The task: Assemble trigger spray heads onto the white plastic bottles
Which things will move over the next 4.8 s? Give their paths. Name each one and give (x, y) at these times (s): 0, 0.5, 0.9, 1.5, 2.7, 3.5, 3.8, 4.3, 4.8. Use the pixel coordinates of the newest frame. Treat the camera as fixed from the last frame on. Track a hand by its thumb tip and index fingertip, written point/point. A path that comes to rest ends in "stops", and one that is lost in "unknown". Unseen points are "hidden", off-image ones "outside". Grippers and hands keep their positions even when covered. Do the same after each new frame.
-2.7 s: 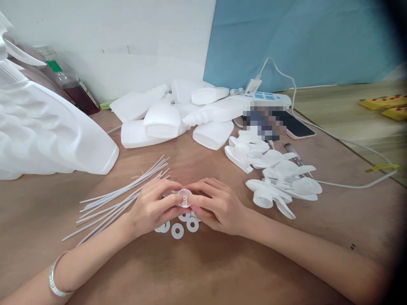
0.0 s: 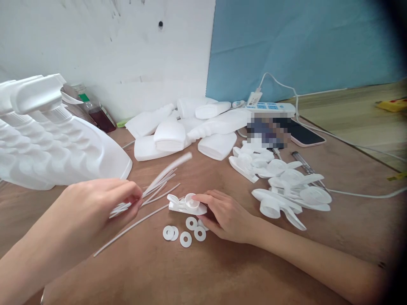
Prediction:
thin white dip tube: (149, 186) (121, 149) (124, 150) (123, 156) (122, 153) (123, 150) (191, 141) (222, 157) (220, 147)
left hand: (138, 204)/(135, 209) (159, 179)/(160, 180) (160, 182)/(163, 182) (163, 186)/(164, 185) (161, 186)/(161, 188) (168, 192)/(167, 189) (188, 203)/(187, 201) (190, 205)/(190, 207) (190, 204)/(184, 211)

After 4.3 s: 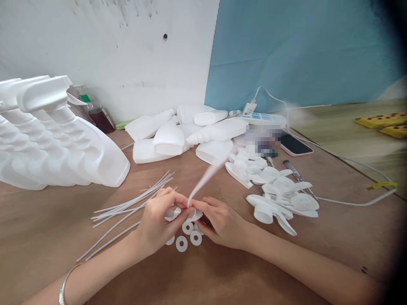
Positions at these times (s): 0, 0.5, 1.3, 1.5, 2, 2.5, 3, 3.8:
white trigger spray head: (188, 213) (189, 215) (182, 198) (180, 197) (176, 194) (176, 195) (177, 197) (179, 198)
thin white dip tube: (219, 163) (218, 153) (251, 140) (251, 137) (223, 137) (223, 139) (225, 139) (225, 150)
white plastic bottle: (221, 130) (221, 130) (221, 130) (221, 130) (215, 132) outside outside outside
left hand: (188, 208)/(188, 211) (188, 208)/(181, 214) (185, 207)/(173, 205) (184, 205)/(172, 203) (182, 202)/(172, 199) stops
right hand: (199, 218)/(187, 204) (199, 219)/(187, 205) (223, 197)/(208, 183) (254, 128)/(254, 117) (235, 118)/(234, 120) outside unknown

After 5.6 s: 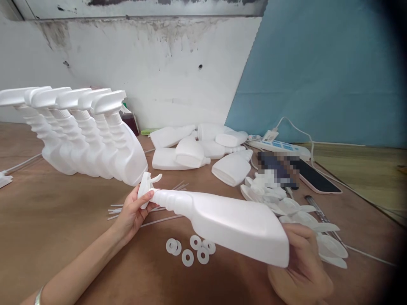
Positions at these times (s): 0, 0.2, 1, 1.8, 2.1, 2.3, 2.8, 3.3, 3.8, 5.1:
white trigger spray head: (146, 186) (148, 183) (147, 184) (147, 185) (147, 184) (147, 184) (149, 186) (147, 186) (135, 176) (294, 181)
white plastic bottle: (226, 223) (228, 239) (223, 220) (222, 220) (226, 222) (224, 218) (218, 224) (216, 222) (204, 213) (250, 233)
left hand: (155, 190)/(154, 184) (154, 190)/(155, 184) (152, 193)/(154, 182) (154, 193)/(155, 178) (156, 195)/(156, 181) (155, 195)/(155, 181) (157, 196)/(158, 188) (157, 195)/(157, 182) (153, 185)/(150, 167) (316, 206)/(313, 158)
right hand: (260, 236)/(272, 223) (263, 263)/(274, 248) (268, 240)/(271, 220) (254, 237)/(271, 216) (249, 237)/(271, 232) (245, 232)/(266, 225) (252, 232)/(264, 213) (253, 225)/(256, 209) (242, 220)/(240, 205) (248, 209)/(222, 202)

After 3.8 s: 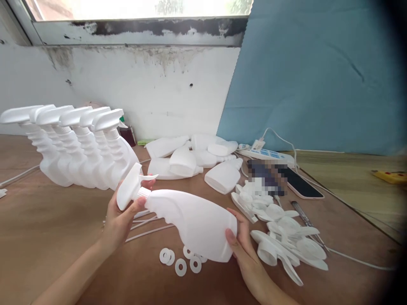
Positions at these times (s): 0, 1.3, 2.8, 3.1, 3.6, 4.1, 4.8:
white trigger spray head: (130, 186) (261, 189) (238, 169) (235, 164) (236, 162) (122, 90) (131, 108)
white plastic bottle: (194, 220) (229, 235) (215, 231) (214, 231) (213, 231) (150, 162) (138, 169)
left hand: (146, 195)/(145, 177) (276, 209)/(270, 171) (264, 191)/(255, 188) (258, 184)/(263, 181) (263, 180)/(258, 167) (163, 121)/(163, 108) (150, 116)/(152, 115)
right hand: (229, 226)/(228, 211) (235, 215)/(212, 209) (231, 215)/(214, 207) (230, 214)/(214, 206) (228, 214)/(215, 208) (225, 219)/(210, 217) (223, 221)/(211, 221)

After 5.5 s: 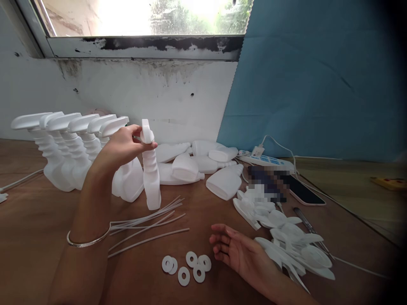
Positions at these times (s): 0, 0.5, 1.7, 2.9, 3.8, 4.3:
white trigger spray head: (147, 131) (136, 133) (131, 130) stops
white plastic bottle: (151, 179) (147, 182) (144, 174) stops
white trigger spray head: hidden hidden hidden (217, 237) (214, 243) (211, 255)
white ring washer: hidden hidden hidden (205, 263) (209, 255) (210, 257)
left hand: (158, 144)/(150, 140) (151, 144)/(138, 124) (239, 266)/(257, 236) (201, 255)/(207, 263) (205, 251)/(208, 256) (208, 255)/(208, 252)
right hand: (226, 229)/(215, 230) (227, 231)/(215, 231) (229, 233)/(229, 206) (216, 245)/(214, 227) (215, 253)/(212, 235) (208, 271)/(206, 242)

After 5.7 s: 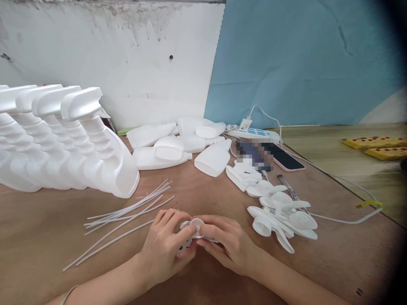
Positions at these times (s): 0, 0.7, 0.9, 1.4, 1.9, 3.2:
white ring washer: (196, 227) (196, 228) (195, 227) (196, 226) (194, 228) (197, 237)
left hand: (192, 237)/(199, 230) (190, 239)/(194, 231) (188, 240)/(197, 226) (187, 240)/(198, 226) (188, 242)/(195, 228) (180, 232)/(186, 227)
right hand: (202, 240)/(195, 231) (202, 240)/(196, 232) (203, 240)/(200, 221) (202, 239)/(199, 221) (203, 239)/(198, 222) (206, 248)/(199, 243)

